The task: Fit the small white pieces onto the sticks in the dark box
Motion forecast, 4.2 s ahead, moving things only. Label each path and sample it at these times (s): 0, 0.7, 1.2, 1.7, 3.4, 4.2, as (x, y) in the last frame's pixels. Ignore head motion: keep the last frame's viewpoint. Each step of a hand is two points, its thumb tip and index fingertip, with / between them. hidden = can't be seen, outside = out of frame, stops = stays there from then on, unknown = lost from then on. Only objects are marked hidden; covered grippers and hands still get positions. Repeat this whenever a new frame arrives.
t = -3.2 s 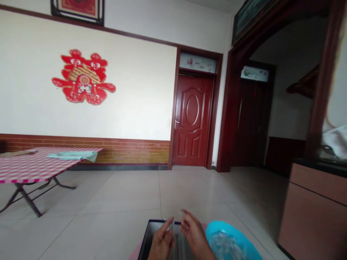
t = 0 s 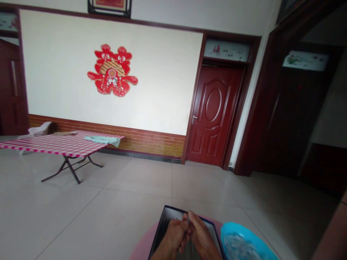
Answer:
translucent pen barrel: (188, 225) (189, 221) (193, 241) hidden hidden hidden
small white pen cap: (191, 216) (191, 216) (197, 239) hidden hidden hidden
left hand: (190, 220)/(191, 233) (189, 221)/(187, 234) (189, 244)/(191, 253) outside (174, 227)/(175, 232) (171, 214)/(174, 208)
right hand: (190, 212)/(183, 220) (193, 211)/(190, 213) (200, 209)/(196, 209) unknown

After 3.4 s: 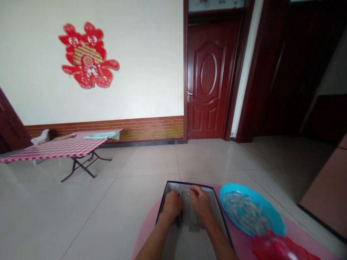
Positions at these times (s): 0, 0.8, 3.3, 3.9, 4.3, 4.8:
left hand: (179, 197)/(180, 200) (173, 187)/(176, 182) (187, 190)/(189, 188) (178, 185)/(180, 177) (172, 180)/(175, 179) (171, 179)/(176, 183)
right hand: (192, 191)/(188, 188) (186, 201)/(181, 200) (201, 184)/(201, 179) (186, 195)/(183, 192) (182, 218)/(173, 214) (176, 220)/(165, 213)

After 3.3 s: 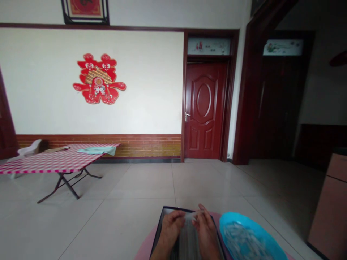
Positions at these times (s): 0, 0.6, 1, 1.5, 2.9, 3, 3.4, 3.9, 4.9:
thin black pen refill: hidden hidden hidden hidden (194, 213) (195, 214) (198, 217) (189, 212) (177, 211)
left hand: (184, 218)/(186, 216) (175, 211)/(177, 202) (168, 205)/(171, 204) (167, 203)/(172, 209) (182, 219)/(185, 213) (182, 219)/(186, 215) (189, 226)/(194, 222) (185, 218)/(190, 212) (178, 210)/(183, 211)
right hand: (199, 212)/(198, 205) (183, 225)/(179, 221) (178, 255)/(168, 251) (171, 259)/(159, 249) (211, 208)/(210, 207) (211, 208)/(210, 207) (213, 208)/(212, 206) (198, 210)/(193, 210) (192, 226)/(186, 224)

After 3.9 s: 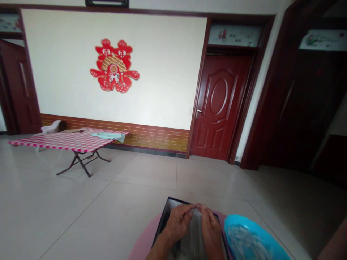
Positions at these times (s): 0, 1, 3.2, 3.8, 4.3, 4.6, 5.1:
thin black pen refill: (195, 207) (183, 203) (187, 206) (189, 206) (189, 206) stops
left hand: (191, 211)/(196, 206) (185, 203)/(188, 204) (188, 207)/(191, 209) (187, 208)/(192, 205) (188, 210)/(192, 206) (189, 210)/(192, 212) (188, 209)/(192, 208)
right hand: (205, 206)/(199, 205) (196, 220)/(190, 217) (193, 204)/(194, 204) (195, 206)/(195, 204) (192, 207)/(191, 205) stops

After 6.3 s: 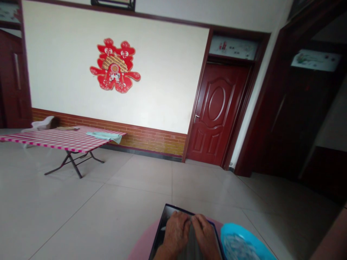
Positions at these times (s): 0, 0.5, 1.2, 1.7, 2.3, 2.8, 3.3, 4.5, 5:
translucent pen barrel: (191, 218) (192, 218) (192, 219) (192, 219) (193, 219) (191, 219) (192, 218) (194, 222) (189, 236)
left hand: (186, 221)/(190, 221) (186, 222)/(189, 221) (186, 224)/(190, 224) (186, 224)/(189, 223) (186, 224)/(189, 222) (186, 224)/(189, 222) (186, 224)/(188, 224) (194, 228)/(197, 217) (197, 231)/(202, 227)
right hand: (193, 218)/(190, 222) (194, 217)/(190, 219) (194, 219)/(191, 223) (195, 218)/(191, 220) (195, 216)/(191, 221) (194, 216)/(191, 223) (195, 215)/(193, 221) (199, 213)/(196, 221) (202, 214)/(196, 223)

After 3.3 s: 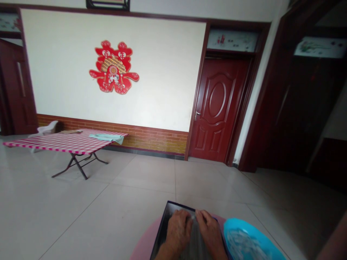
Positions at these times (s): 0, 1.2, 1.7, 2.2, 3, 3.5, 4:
translucent pen barrel: (194, 214) (196, 218) (192, 231) (182, 205) (187, 211) (190, 214) (192, 216)
left hand: (188, 220)/(191, 220) (196, 224)/(199, 213) (198, 227)/(204, 223) (190, 211)/(190, 213) (190, 213)/(190, 206) (191, 217)/(194, 216) (192, 220)/(196, 221)
right hand: (197, 211)/(195, 217) (201, 209)/(198, 217) (204, 210)/(199, 219) (199, 210)/(193, 215) (232, 238)/(226, 234) (232, 236)/(227, 238) (231, 231)/(234, 234)

